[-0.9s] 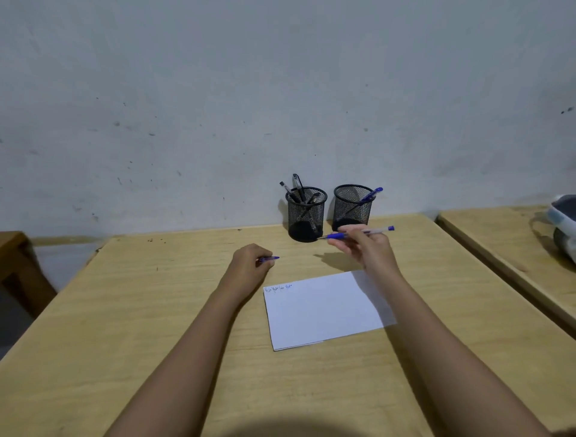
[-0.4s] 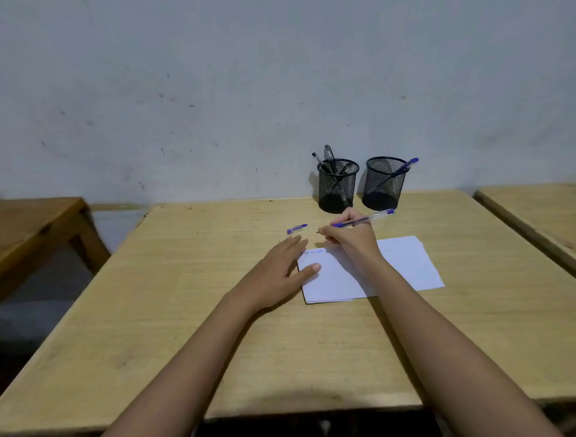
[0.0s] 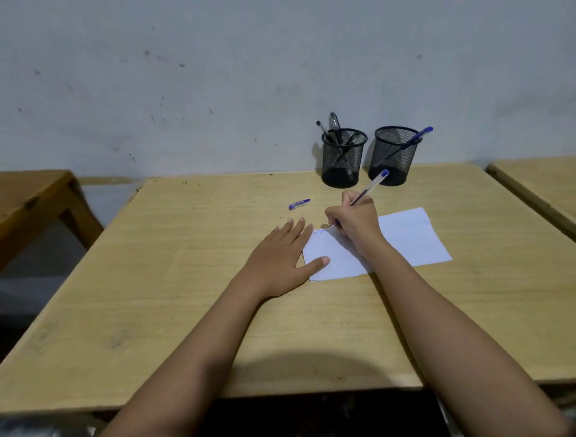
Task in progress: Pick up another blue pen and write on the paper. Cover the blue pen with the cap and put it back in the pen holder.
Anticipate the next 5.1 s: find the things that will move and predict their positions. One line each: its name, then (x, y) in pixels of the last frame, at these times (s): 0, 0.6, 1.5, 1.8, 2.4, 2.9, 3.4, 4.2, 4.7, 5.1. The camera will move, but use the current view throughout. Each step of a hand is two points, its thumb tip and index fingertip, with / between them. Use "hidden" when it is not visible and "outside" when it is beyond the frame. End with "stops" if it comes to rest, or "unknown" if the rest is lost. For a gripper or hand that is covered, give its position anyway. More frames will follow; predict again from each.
blue pen with clear barrel: (359, 198) (354, 201) (356, 201) (356, 200) (362, 189) (379, 177) (374, 179) (379, 171) (390, 166) (383, 174)
blue pen cap: (299, 204) (299, 204) (299, 204) (299, 204) (299, 204) (298, 203) (317, 177) (327, 172) (339, 163) (350, 148)
left hand: (324, 256)/(311, 220) (325, 258)/(316, 223) (325, 258)/(315, 223) (325, 258)/(315, 223) (308, 221)/(303, 220) (298, 203)/(297, 204) (321, 187)/(318, 176) (332, 180)/(333, 168) (345, 170)/(347, 158) (356, 153)/(357, 137)
right hand: (329, 218)/(345, 213) (326, 219)/(344, 214) (328, 218)/(345, 215) (330, 218)/(347, 216) (335, 188)/(333, 184) (352, 177)/(351, 174) (349, 177)/(346, 177) (352, 173)/(350, 167) (363, 168)/(362, 162) (387, 187)/(391, 174)

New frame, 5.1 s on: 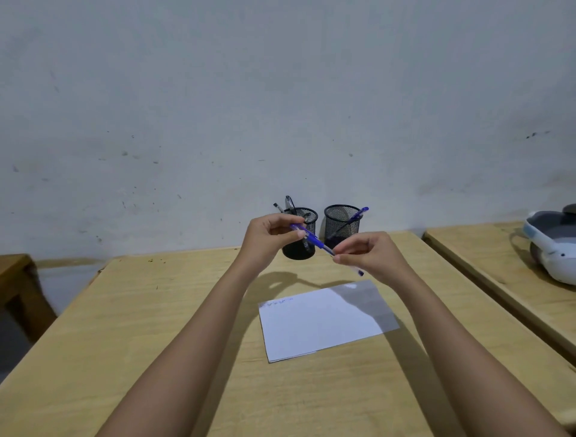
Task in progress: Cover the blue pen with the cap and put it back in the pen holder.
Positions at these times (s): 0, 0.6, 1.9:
blue pen with clear barrel: (328, 250) (418, 211) (342, 229)
blue pen cap: (299, 230) (448, 203) (356, 218)
left hand: (304, 235)/(304, 221) (344, 240)/(340, 226) (343, 239)/(332, 227)
right hand: (332, 261)/(334, 251) (409, 209)/(409, 210) (360, 224)/(357, 220)

